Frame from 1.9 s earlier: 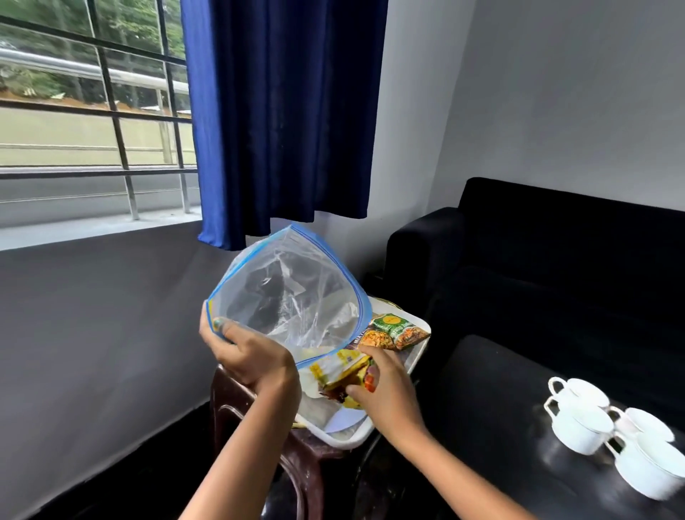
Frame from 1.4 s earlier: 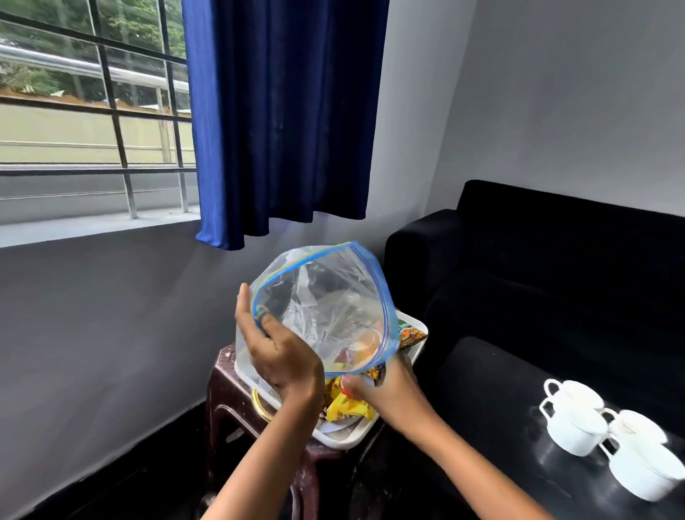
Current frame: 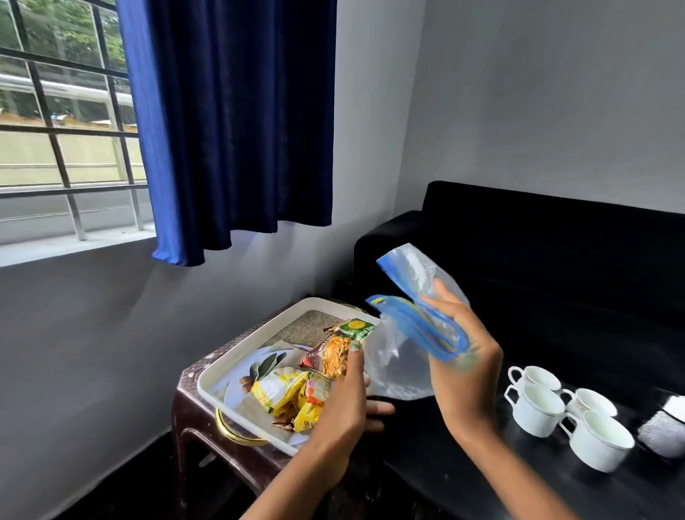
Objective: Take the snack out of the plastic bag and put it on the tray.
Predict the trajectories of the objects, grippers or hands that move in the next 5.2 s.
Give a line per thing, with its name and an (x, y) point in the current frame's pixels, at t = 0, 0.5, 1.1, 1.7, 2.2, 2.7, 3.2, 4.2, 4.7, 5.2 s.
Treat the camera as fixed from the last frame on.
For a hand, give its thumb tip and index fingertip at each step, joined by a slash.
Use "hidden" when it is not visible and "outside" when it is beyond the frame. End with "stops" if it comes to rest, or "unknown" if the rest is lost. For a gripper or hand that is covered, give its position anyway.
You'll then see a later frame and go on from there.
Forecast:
clear zip bag with blue seal: (412, 327) (387, 364) (387, 350) (402, 357) (460, 380) (641, 480) outside hidden outside outside
left hand: (356, 342)/(376, 375) (369, 325)/(371, 328) (375, 370)/(395, 324) (404, 380)/(417, 338) (430, 409)/(432, 350) outside/(663, 487) outside unknown
right hand: (414, 333)/(416, 300) (401, 349)/(384, 338) (400, 382)/(453, 321) (427, 388)/(416, 329) (511, 416)/(510, 365) (667, 499)/(668, 458) outside unknown

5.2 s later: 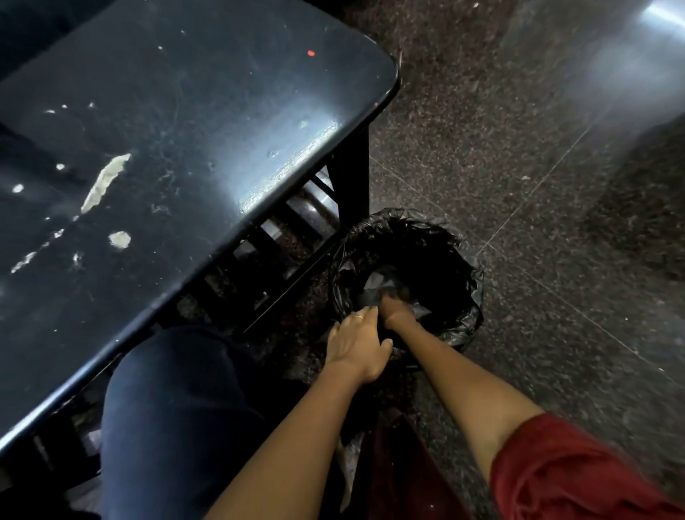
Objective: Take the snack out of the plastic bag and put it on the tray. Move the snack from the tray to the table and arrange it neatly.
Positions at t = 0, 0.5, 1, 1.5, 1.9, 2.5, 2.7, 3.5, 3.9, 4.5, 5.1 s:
left hand: (390, 333)/(373, 298) (382, 335)/(365, 294) (378, 313)/(364, 265) (54, 406)/(19, 316) unknown
right hand: (382, 309)/(387, 295) (386, 320)/(398, 285) (380, 296)/(377, 267) (164, 351)/(124, 304) outside outside unknown

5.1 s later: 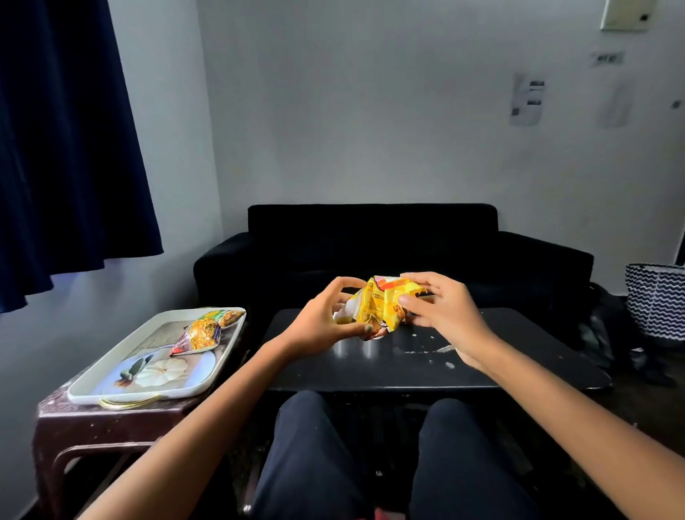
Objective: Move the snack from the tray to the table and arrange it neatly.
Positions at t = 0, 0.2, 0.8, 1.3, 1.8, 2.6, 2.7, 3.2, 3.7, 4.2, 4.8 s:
yellow soya chunks packet: (381, 303) (384, 298) (392, 299) (388, 299) (383, 320) (385, 363) (385, 362) (392, 331) (376, 344) (369, 344) (387, 370)
left hand: (371, 328)/(366, 286) (373, 321)/(358, 298) (374, 303)/(377, 299) (372, 304)/(367, 305) (353, 284)/(358, 290) (380, 305)/(381, 306) (381, 304)/(382, 304) (397, 335)/(381, 314) (367, 347)/(370, 359) (360, 352)/(362, 354) (378, 375)/(374, 359)
right hand: (401, 297)/(400, 275) (404, 293)/(404, 272) (412, 299)/(413, 283) (409, 300)/(409, 287) (411, 314)/(411, 314) (386, 324)/(385, 315) (387, 324)/(385, 319) (420, 317)/(413, 317) (420, 333)/(412, 330) (418, 328)/(416, 321) (388, 348)/(385, 339)

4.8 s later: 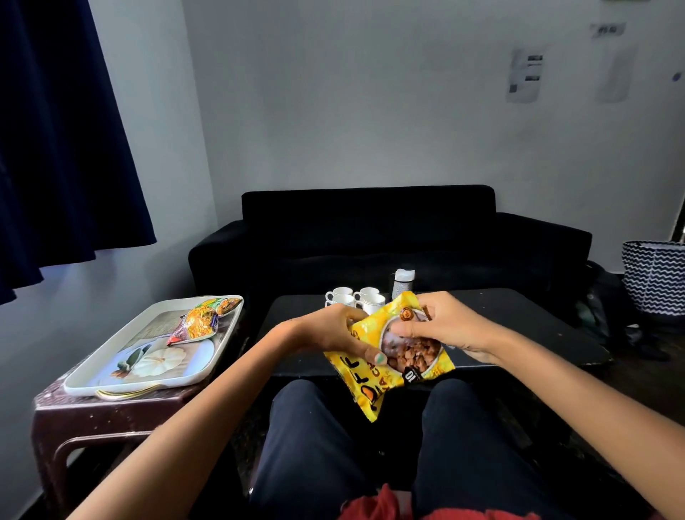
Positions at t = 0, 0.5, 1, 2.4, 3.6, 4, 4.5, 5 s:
yellow soya chunks packet: (390, 352) (410, 305) (390, 303) (364, 316) (356, 285) stops
maroon mixture snack packet: (195, 326) (195, 326) (195, 326) (195, 326) (188, 328) (202, 320) (289, 300) (328, 308)
left hand: (380, 357)/(376, 341) (369, 322)/(366, 330) (347, 313)/(342, 318) (350, 331)/(353, 338) (231, 321)/(212, 304) (210, 323)/(198, 308) (291, 304)/(287, 279) (329, 301)/(322, 289)
right hand: (390, 329)/(386, 321) (426, 293)/(426, 293) (411, 300)/(413, 293) (371, 336)/(374, 342) (355, 368)/(358, 347) (356, 366)/(358, 348) (331, 313)/(329, 311) (336, 310)/(343, 301)

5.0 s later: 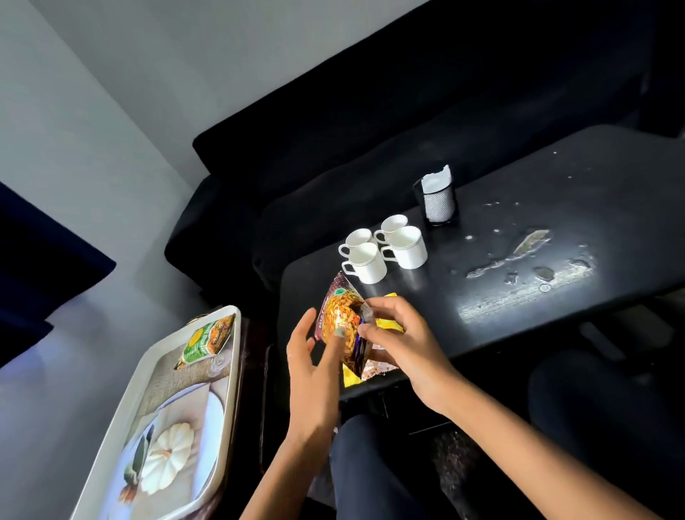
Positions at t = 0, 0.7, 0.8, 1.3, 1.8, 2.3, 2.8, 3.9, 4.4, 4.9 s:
maroon mixture snack packet: (345, 319) (325, 326) (325, 325) (322, 325) (325, 327) (322, 338) (329, 338) (325, 343) (357, 345) (342, 345)
left hand: (340, 326)/(321, 302) (330, 327)/(341, 320) (331, 326)/(340, 318) (316, 325)/(331, 316) (325, 328)/(340, 324) (321, 328)/(341, 324) (335, 334)/(343, 320) (326, 334)/(324, 324) (324, 327)/(339, 316) (296, 319)/(321, 317)
right hand: (357, 328)/(363, 303) (365, 341)/(361, 333) (366, 340)/(361, 333) (366, 333)/(362, 327) (370, 333)/(365, 329) (352, 347)/(352, 340) (354, 351)/(355, 356) (366, 330)/(364, 312) (361, 333)/(361, 310) (355, 354)/(354, 323)

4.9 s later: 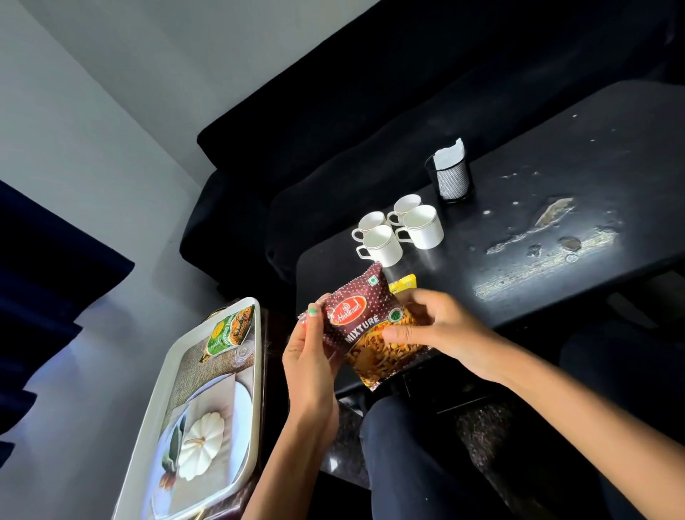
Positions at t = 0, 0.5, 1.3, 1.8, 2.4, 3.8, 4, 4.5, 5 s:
maroon mixture snack packet: (367, 327) (469, 281) (447, 292) stops
green snack packet: (229, 332) (229, 332) (229, 332) (229, 332) (229, 332) (218, 349) (258, 325) (329, 324) (345, 335)
left hand: (319, 304)/(343, 301) (364, 329)/(370, 321) (361, 340)/(362, 327) (327, 355)/(312, 333) (269, 395)/(242, 383) (255, 366)/(261, 357) (250, 336)/(279, 325) (299, 328)/(328, 321) (321, 330)/(346, 320)
right hand: (381, 336)/(377, 305) (474, 271)/(486, 264) (448, 304)/(447, 279) (453, 300)/(447, 284) (280, 365)/(268, 364) (236, 345)/(224, 332) (282, 337)/(269, 317) (357, 369)/(345, 328) (362, 335)/(361, 299)

